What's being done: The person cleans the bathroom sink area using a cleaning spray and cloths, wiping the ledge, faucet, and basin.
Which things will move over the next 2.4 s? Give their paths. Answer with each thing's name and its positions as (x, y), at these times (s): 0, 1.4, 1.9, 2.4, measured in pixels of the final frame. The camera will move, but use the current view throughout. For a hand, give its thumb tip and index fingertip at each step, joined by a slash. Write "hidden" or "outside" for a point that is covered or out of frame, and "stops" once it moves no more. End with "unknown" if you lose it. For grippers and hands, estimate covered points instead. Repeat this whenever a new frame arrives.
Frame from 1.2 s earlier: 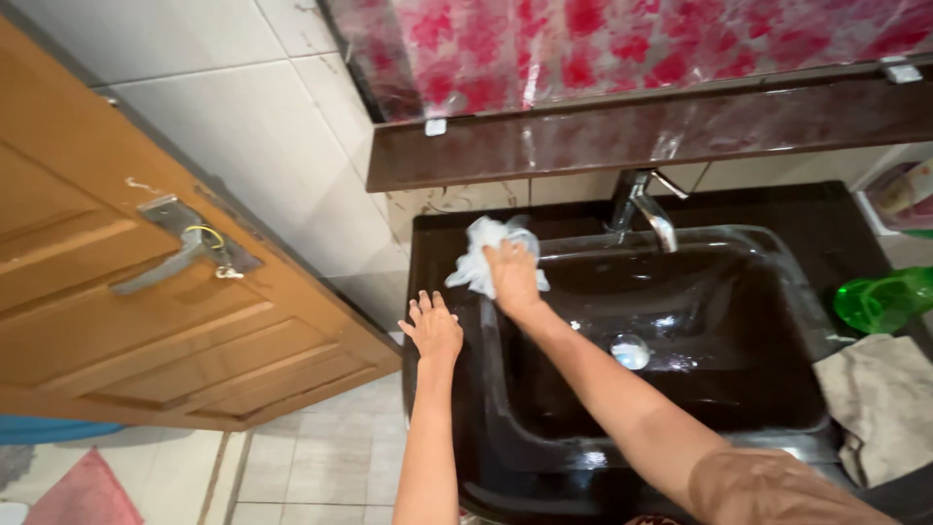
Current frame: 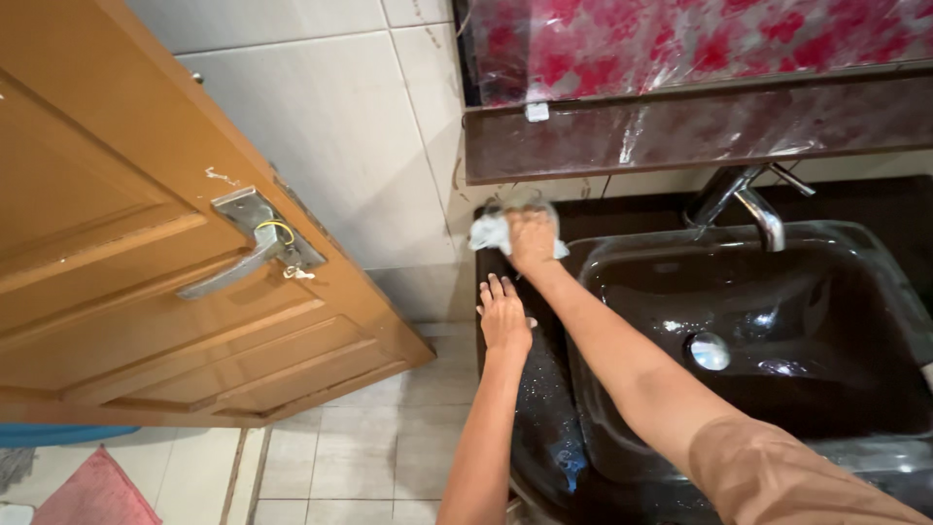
white cleaning cloth: (513, 233) (497, 257) (479, 229) (487, 300)
left hand: (532, 324)/(503, 278) (446, 302)/(445, 289) (432, 323)/(429, 311) (430, 316)/(430, 305)
right hand: (510, 242)/(510, 211) (472, 271)/(469, 253) (458, 255)/(456, 236) (471, 335)/(468, 318)

